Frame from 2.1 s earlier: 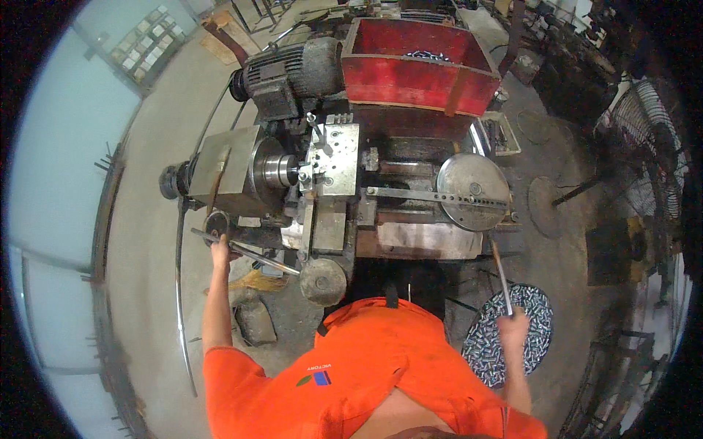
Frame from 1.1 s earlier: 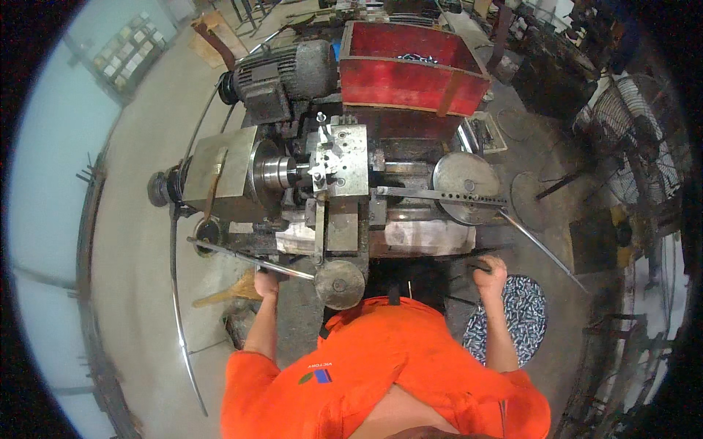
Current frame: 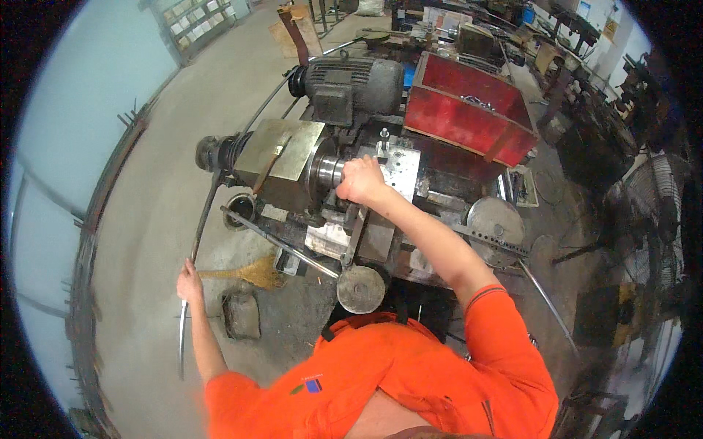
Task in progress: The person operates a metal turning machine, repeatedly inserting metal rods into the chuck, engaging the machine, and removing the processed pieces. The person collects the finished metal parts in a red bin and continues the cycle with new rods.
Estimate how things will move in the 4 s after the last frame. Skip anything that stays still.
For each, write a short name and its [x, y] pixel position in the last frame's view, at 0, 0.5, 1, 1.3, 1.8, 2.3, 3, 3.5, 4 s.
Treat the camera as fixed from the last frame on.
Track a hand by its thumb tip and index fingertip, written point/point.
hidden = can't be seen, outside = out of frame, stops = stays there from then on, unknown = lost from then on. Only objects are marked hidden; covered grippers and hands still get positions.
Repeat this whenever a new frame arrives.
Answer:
long curved chuck lever: [192, 263] [191, 265] [205, 270] [212, 265] [200, 251] [200, 240] [209, 248] [212, 286] [212, 286]
small metal workpiece: [347, 176] [341, 176] [348, 176] [377, 156] hidden hidden hidden hidden hidden
small metal workpiece: hidden hidden hidden hidden hidden [508, 350] [519, 331] [423, 245] [383, 234]
left hand: [186, 261]/[188, 270] [188, 260]/[191, 273] [211, 268]/[204, 278] [219, 275]/[209, 281] [204, 259]/[205, 259] [201, 245]/[204, 244] [212, 253]/[203, 243] [416, 238]/[423, 257] [382, 235]/[373, 247]
right hand: [345, 188]/[350, 179] [344, 192]/[346, 181] [349, 193]/[353, 185] [379, 167]/[388, 161] [529, 197]/[531, 175] [514, 348]/[513, 351] [521, 335]/[520, 328] [437, 279]/[424, 255] [391, 262]/[384, 249]

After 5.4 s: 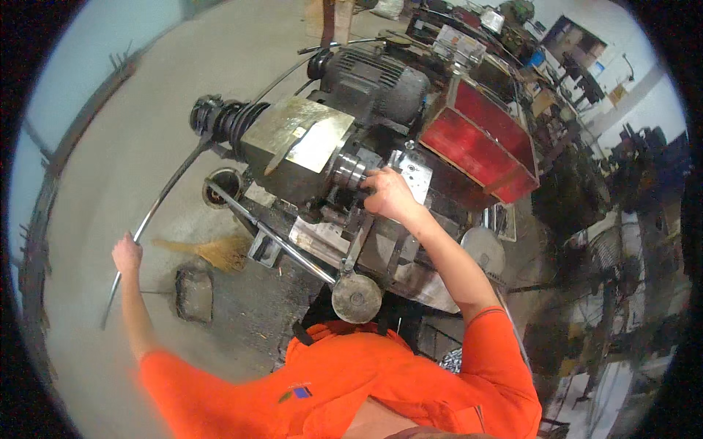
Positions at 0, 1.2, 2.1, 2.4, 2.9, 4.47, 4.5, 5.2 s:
long curved chuck lever: [145, 223] [160, 239] [160, 239] [160, 239] [160, 239] [189, 251] [191, 248] [222, 239]
steel carriage feed lever: [513, 326] [483, 339] [482, 336] [519, 325] stops
small metal workpiece: [367, 179] [357, 179] [357, 179] [357, 179] [357, 179] [368, 183] [382, 180] hidden
sliding steel tool block: [410, 179] [388, 187] [401, 190] [396, 189] [407, 190] stops
left hand: [134, 240]/[130, 233] [234, 199]/[232, 206] [237, 200]/[235, 205] [248, 200]/[247, 203] [256, 247]/[248, 245] [190, 266]/[180, 272] [192, 268]/[182, 273] [292, 236]/[289, 226]
right hand: [374, 202]/[369, 188] [475, 362]/[479, 362] [470, 362]/[476, 355] [512, 330]/[525, 321] [470, 337]/[480, 326] [380, 191]/[384, 183] [395, 188]/[399, 181] [518, 258]/[520, 241]

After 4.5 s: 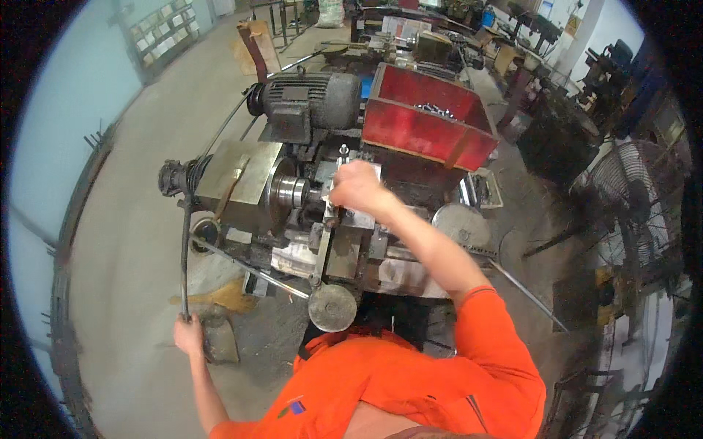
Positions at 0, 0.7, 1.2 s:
long curved chuck lever: [185, 296] [197, 281] [197, 281]
left hand: [192, 314]/[186, 321] [262, 264]/[258, 257] [283, 259]/[280, 257]
right hand: [339, 194]/[343, 185] [492, 222]/[490, 204] [493, 351]/[496, 353]

